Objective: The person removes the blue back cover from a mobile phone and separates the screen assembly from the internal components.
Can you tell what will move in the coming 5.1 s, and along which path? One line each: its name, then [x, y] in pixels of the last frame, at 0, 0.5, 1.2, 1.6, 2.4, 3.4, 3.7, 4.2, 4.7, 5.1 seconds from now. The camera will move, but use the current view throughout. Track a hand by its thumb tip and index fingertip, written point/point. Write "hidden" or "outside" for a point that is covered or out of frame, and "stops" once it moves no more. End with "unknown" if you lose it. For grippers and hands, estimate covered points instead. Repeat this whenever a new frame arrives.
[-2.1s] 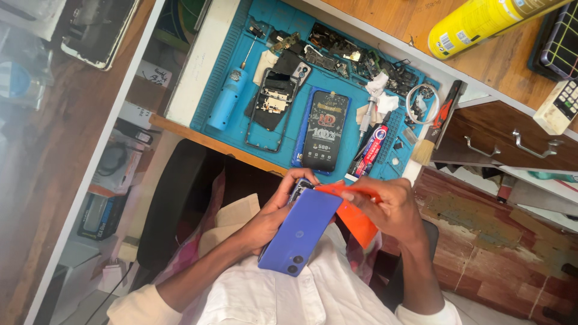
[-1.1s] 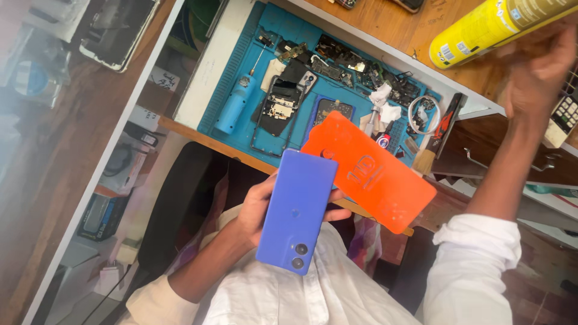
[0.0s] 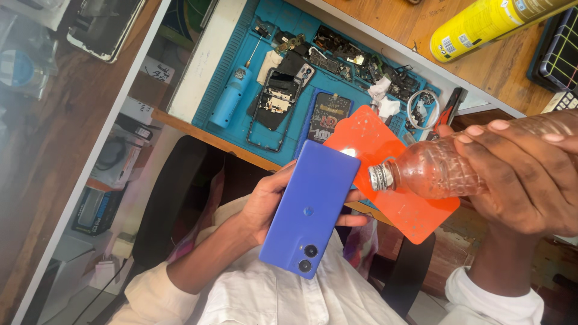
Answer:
blue phone back cover: [309, 209] [312, 206] [318, 202] [317, 204] [302, 208] [301, 229] [300, 233] [300, 232] [295, 229] [297, 235]
blue-framed phone body: [309, 209] [311, 206] [318, 202] [316, 203] [301, 207] [297, 220] [290, 219] [294, 221] [292, 220] [291, 214]
orange plastic card: [391, 173] [393, 169] [401, 171] [381, 168] [365, 181] [359, 197] [347, 190] [351, 208] [350, 219] [347, 209]
ribbed brownish plastic bottle: [479, 161] [482, 152] [547, 70] [532, 66] stops
left hand: [302, 157]/[349, 160] [306, 149]/[354, 161] [314, 145]/[358, 155] [316, 147]/[353, 162] [307, 154]/[334, 169] [310, 183]/[330, 174] [312, 195]/[314, 166] [310, 186]/[326, 186] [302, 178]/[321, 182] [313, 196]/[323, 186]
right hand: [458, 138]/[464, 143] [456, 128]/[464, 134] [536, 60]/outside [414, 153]/[403, 148] [361, 167]/[350, 164] [346, 183]/[347, 185] [343, 175]/[351, 183] [346, 187]/[344, 180] [340, 200]/[337, 187] [343, 194]/[345, 185]

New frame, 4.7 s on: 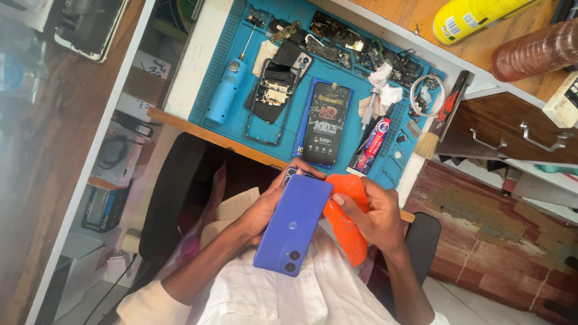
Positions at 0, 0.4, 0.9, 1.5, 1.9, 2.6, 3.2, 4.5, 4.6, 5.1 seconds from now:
blue phone back cover: [293, 226] [295, 232] [297, 225] [295, 187] [312, 154] [324, 157] [331, 159] [312, 157] [319, 156] [329, 155]
blue-framed phone body: [289, 217] [288, 210] [292, 217] [281, 172] [293, 160] [303, 158] [304, 158] [280, 155] [286, 157] [283, 160]
orange plastic card: [348, 215] [345, 204] [356, 216] [402, 147] [392, 143] stops
left hand: [298, 174]/[319, 177] [310, 192]/[320, 181] [303, 182]/[326, 175] [293, 151]/[298, 129] [312, 148]/[295, 117] [326, 168]/[306, 114] [323, 174]/[308, 118] [297, 156]/[291, 119] [303, 156]/[299, 117] [301, 160]/[297, 124]
right hand: [338, 195]/[335, 182] [341, 189]/[343, 179] [347, 206]/[357, 205] [403, 128]/[431, 118] [305, 187]/[320, 148] [310, 171]/[317, 166] [316, 168]/[319, 173] [305, 170]/[306, 154] [308, 167]/[307, 157] [309, 165]/[310, 155]

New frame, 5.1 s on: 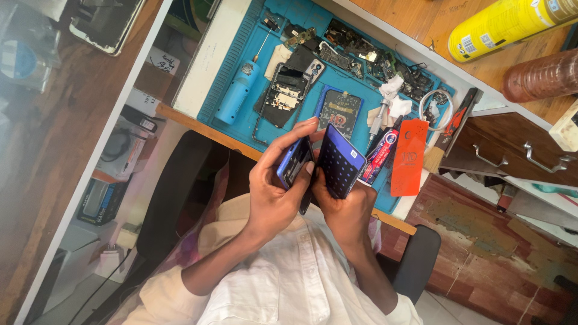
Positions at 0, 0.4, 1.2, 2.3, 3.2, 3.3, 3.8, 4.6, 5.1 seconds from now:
blue phone back cover: [340, 162] [346, 156] [322, 147] [310, 145] [320, 137] [324, 136] [393, 120] [452, 151] [363, 152]
blue-framed phone body: [295, 165] [300, 161] [277, 157] [267, 149] [274, 152] [277, 151] [253, 140] [297, 177] [311, 166]
left hand: [312, 166]/[312, 129] [318, 164]/[297, 111] [301, 150]/[300, 129] [300, 144]/[293, 134] [303, 138]/[300, 131] [304, 138]/[303, 132] [260, 119]/[276, 116] [331, 235]/[335, 137] [361, 212]/[306, 107]
right hand: [319, 171]/[321, 161] [323, 167]/[325, 168] [311, 163]/[317, 166] [300, 185]/[310, 170] [320, 172]/[320, 164] [322, 174]/[322, 166] [360, 157]/[361, 145] [469, 175]/[473, 149] [368, 165]/[364, 154]

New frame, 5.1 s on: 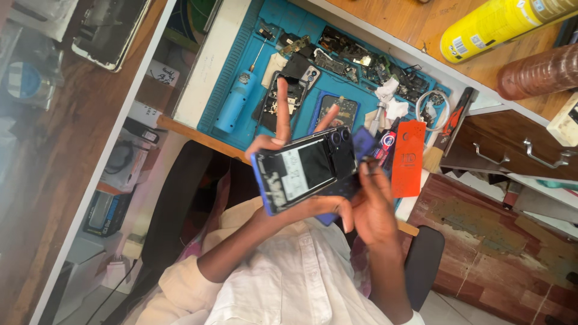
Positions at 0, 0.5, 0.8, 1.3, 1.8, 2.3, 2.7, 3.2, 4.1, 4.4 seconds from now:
blue phone back cover: [359, 153] [379, 114] [373, 108] [419, 150] [448, 117] [460, 99] [472, 88] stops
blue-framed phone body: [305, 169] [349, 172] [362, 162] [462, 109] [479, 87] [489, 74] [494, 68] stops
phone with black printed screen assembly: [337, 116] [337, 116] [337, 116] [337, 116] [337, 116] [337, 116] [339, 132] [338, 128] [325, 152] [322, 153]
left hand: [359, 213]/[302, 113] [343, 245]/[341, 170] [327, 218]/[346, 181] [343, 175]/[357, 161] [315, 162]/[324, 152] [315, 154]/[317, 142] [333, 157]/[326, 121] [322, 148]/[320, 116] [296, 186]/[322, 158] [299, 188]/[320, 167]
right hand: [367, 167]/[362, 156] [357, 164]/[362, 141] [365, 163]/[361, 138] [429, 138]/[451, 109] [466, 109]/[462, 102] [467, 104]/[458, 104] [399, 130]/[397, 129] [329, 160]/[355, 138] [343, 186]/[341, 177] [342, 193]/[343, 178]

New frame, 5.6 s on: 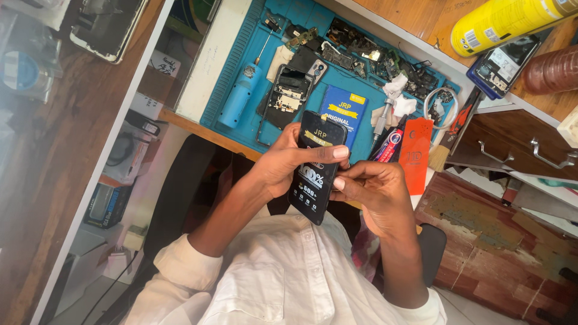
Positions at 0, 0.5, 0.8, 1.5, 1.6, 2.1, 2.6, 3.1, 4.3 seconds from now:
left hand: [340, 156]/[338, 145] [345, 152]/[341, 143] [346, 152]/[342, 144] [346, 152]/[342, 144] [344, 153]/[340, 143] [357, 164]/[346, 155] [364, 169]/[349, 163] stops
right hand: [341, 181]/[338, 178] [347, 176]/[342, 172] [346, 176]/[342, 171] [346, 175]/[343, 173] [347, 177]/[343, 174] [350, 183]/[345, 172] [342, 177]/[346, 181] [351, 185]/[350, 175] [347, 184]/[353, 179]

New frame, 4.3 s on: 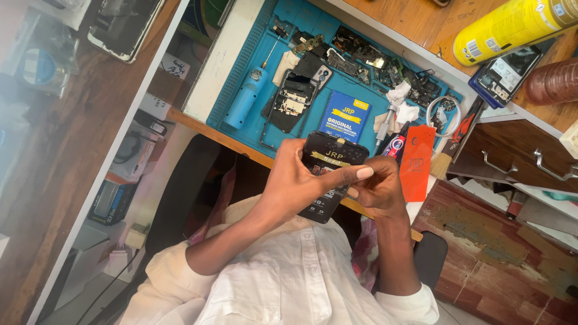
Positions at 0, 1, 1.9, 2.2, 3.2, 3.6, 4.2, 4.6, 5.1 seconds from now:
phone with black printed screen assembly: [330, 176] [303, 168] [309, 179] [306, 168] [284, 155] [284, 157] [284, 155] [280, 156] [278, 160]
left hand: [363, 175]/[351, 170] [295, 130]/[331, 102] [297, 134]/[349, 117] [288, 111]/[337, 104] [253, 122]/[296, 100] [257, 129]/[290, 102] [256, 130]/[288, 102] [241, 127]/[286, 103] [234, 141]/[281, 110]
right hand: [349, 189]/[355, 184] [315, 203]/[318, 180] [330, 158]/[344, 131] [320, 152]/[335, 123] [315, 192]/[318, 183] [315, 193]/[317, 183] [319, 188]/[322, 180] [317, 189]/[309, 181] [321, 187]/[306, 183]

